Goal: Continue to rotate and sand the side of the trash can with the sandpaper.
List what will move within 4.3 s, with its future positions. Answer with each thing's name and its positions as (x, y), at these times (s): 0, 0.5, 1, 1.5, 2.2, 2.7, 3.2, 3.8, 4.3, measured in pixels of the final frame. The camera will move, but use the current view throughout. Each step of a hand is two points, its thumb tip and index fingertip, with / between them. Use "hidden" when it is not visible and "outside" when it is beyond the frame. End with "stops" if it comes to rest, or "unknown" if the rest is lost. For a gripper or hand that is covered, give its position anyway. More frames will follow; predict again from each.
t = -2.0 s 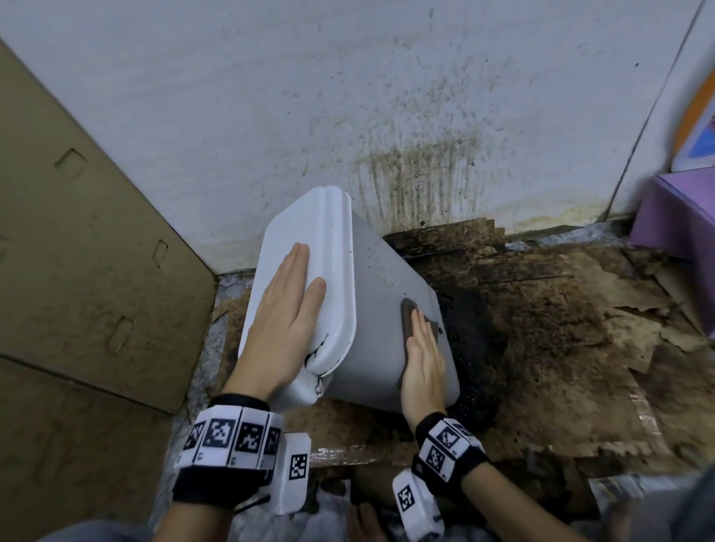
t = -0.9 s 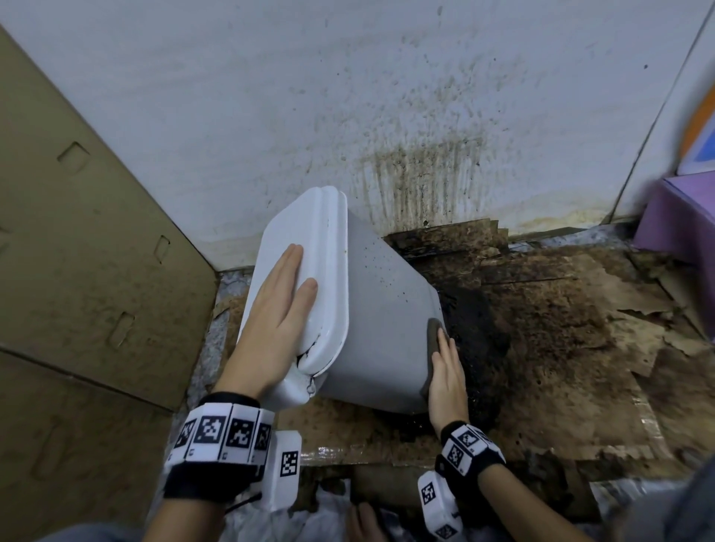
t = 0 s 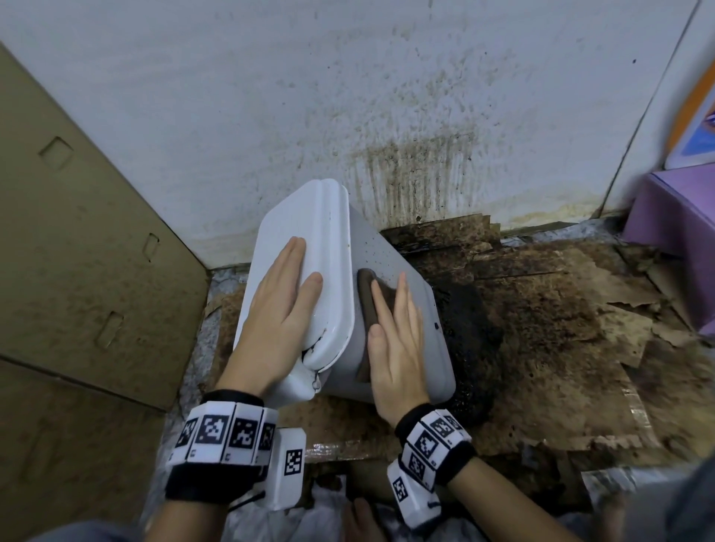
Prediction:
folded dark brown sandpaper: (368, 307) (425, 337) (370, 305) (358, 236) (416, 289) (400, 285) (362, 287) (400, 306) (347, 242)
left hand: (316, 273)/(302, 237) (314, 272)/(300, 237) (317, 272)/(304, 234) (316, 274)/(303, 234) (311, 273)/(302, 234) (302, 275)/(294, 237) stops
right hand: (377, 324)/(378, 283) (432, 350)/(431, 326) (378, 319)/(379, 280) (349, 263)/(355, 230) (412, 294)/(422, 277) (398, 294)/(406, 273) (365, 300)/(369, 264) (397, 316)/(406, 291) (348, 249)/(353, 222)

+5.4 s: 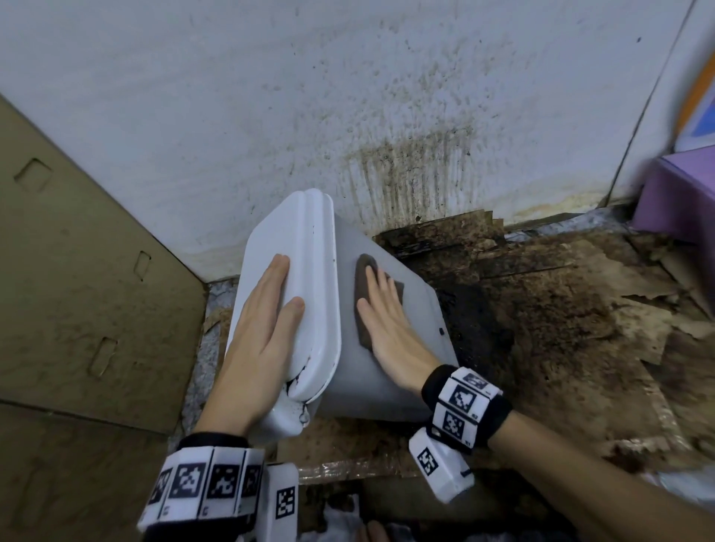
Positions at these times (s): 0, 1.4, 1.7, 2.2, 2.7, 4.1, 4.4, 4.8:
folded dark brown sandpaper: (364, 288) (370, 326) (412, 337) (369, 304) (333, 262) (418, 335) (405, 334) (359, 323)
right hand: (362, 303)/(366, 269) (371, 353)/(378, 306) (413, 350)/(416, 319) (380, 316)/(371, 287) (330, 274)/(337, 234) (425, 349)/(423, 320) (410, 347)/(411, 313) (368, 346)/(368, 301)

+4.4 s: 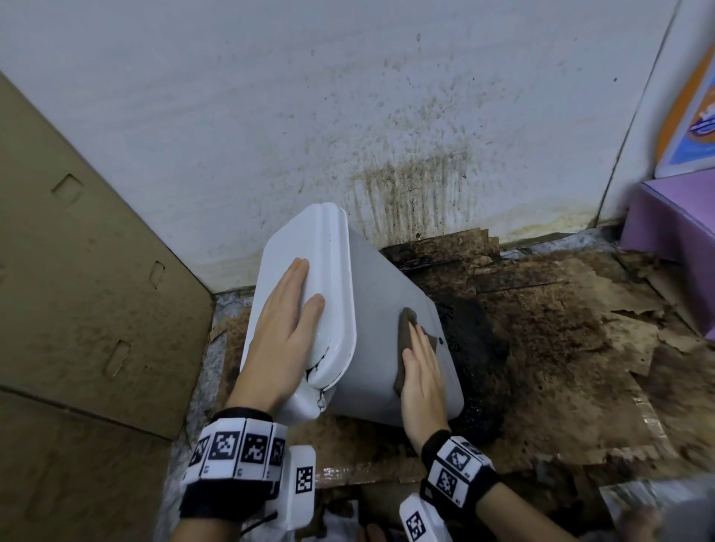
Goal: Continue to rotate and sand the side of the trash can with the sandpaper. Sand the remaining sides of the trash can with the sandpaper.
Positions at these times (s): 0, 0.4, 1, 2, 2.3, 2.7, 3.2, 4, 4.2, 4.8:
grey trash can with white lid: (349, 321) (346, 321) (352, 321) (381, 313) (398, 312) (421, 309) (417, 305) (402, 316) stops
folded dark brown sandpaper: (404, 338) (363, 324) (426, 341) (434, 260) (461, 261) (486, 267) (490, 264) (470, 234) (469, 212) (468, 199)
left hand: (316, 294)/(304, 256) (313, 296)/(301, 259) (324, 291)/(310, 254) (335, 274)/(349, 248) (343, 290)/(334, 273) (379, 295)/(358, 286) (370, 289)/(363, 277) (346, 302)/(339, 292) (347, 310)/(340, 325) (357, 317)/(342, 313)
right hand: (409, 349)/(410, 319) (370, 345)/(371, 305) (434, 352)/(426, 338) (408, 271)/(428, 236) (430, 270)/(450, 236) (444, 279)/(467, 237) (445, 281)/(484, 244) (439, 240)/(475, 214) (442, 216)/(470, 194) (439, 210)/(456, 181)

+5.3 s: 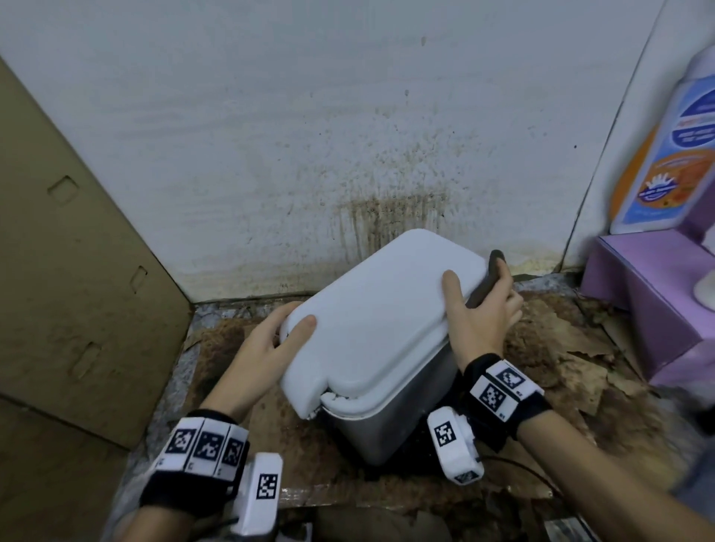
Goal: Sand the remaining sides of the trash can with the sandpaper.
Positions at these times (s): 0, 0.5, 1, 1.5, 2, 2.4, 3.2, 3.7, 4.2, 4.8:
grey trash can with white lid: (387, 339) (384, 339) (383, 337) (386, 330) (388, 329) (387, 330) (337, 328) (317, 327) (315, 324) (307, 324)
folded dark brown sandpaper: (488, 278) (479, 254) (468, 249) (498, 283) (487, 263) (494, 277) (418, 256) (394, 256) (347, 265) (347, 294)
left hand: (312, 315)/(318, 300) (305, 326)/(294, 319) (306, 326)/(301, 332) (297, 284)/(293, 290) (299, 304)/(276, 305) (291, 298)/(290, 287) (361, 273)/(348, 241) (332, 272)/(317, 233) (307, 272)/(295, 234) (288, 272)/(280, 236)
right hand: (451, 275)/(498, 258) (462, 254)/(471, 239) (456, 253)/(456, 239) (479, 280)/(491, 262) (474, 263)/(479, 252) (475, 273)/(486, 257) (414, 265)/(416, 236) (396, 265)/(401, 235) (341, 284)/(343, 250) (355, 302)/(355, 269)

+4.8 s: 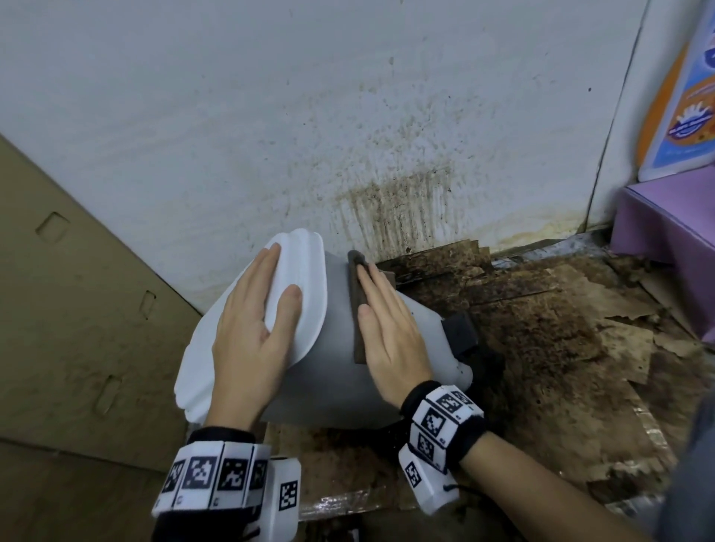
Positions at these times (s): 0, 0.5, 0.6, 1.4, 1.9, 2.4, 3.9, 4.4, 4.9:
grey trash can with white lid: (317, 340) (312, 339) (313, 340) (312, 343) (312, 343) (309, 344) stops
folded dark brown sandpaper: (357, 297) (401, 312) (375, 302) (407, 318) (327, 284) (394, 304) (334, 305) (385, 320) (391, 314)
left hand: (287, 286)/(274, 246) (274, 288)/(267, 247) (278, 288)/(270, 246) (277, 289)/(268, 249) (282, 289)/(271, 249) (273, 292)/(265, 249) (270, 292)/(261, 249) (264, 290)/(257, 248) (274, 287)/(265, 244)
right hand: (367, 306)/(362, 268) (408, 321)/(405, 288) (385, 311)/(380, 273) (421, 328)/(413, 298) (337, 281)/(329, 245) (403, 294)/(396, 282) (346, 312)/(344, 269) (400, 336)/(395, 300) (399, 331)/(401, 295)

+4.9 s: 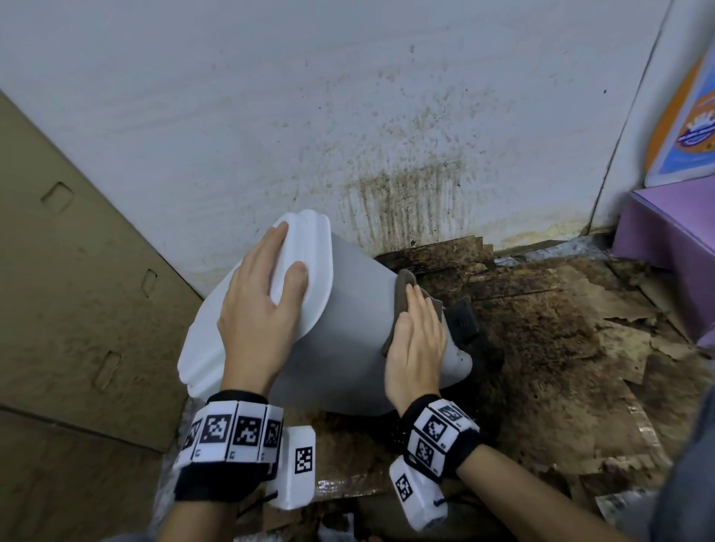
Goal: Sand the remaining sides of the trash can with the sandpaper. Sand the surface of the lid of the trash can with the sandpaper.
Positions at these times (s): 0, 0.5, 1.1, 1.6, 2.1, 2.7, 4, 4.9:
grey trash can with white lid: (320, 322) (323, 323) (325, 322) (325, 322) (325, 323) (325, 324) (370, 319) (420, 321)
folded dark brown sandpaper: (402, 300) (355, 264) (397, 287) (364, 275) (422, 307) (367, 274) (463, 234) (535, 244)
left hand: (293, 263)/(284, 221) (305, 267)/(293, 224) (297, 267)/(288, 226) (304, 267)/(293, 225) (303, 264)/(292, 222) (309, 265)/(296, 222) (296, 277)/(301, 258) (320, 293)/(289, 285)
right hand: (411, 316)/(411, 283) (368, 266)/(363, 237) (405, 285)/(401, 260) (369, 288)/(375, 249) (422, 317)/(430, 293) (371, 291)/(372, 258) (439, 245)/(457, 211) (543, 251)/(530, 248)

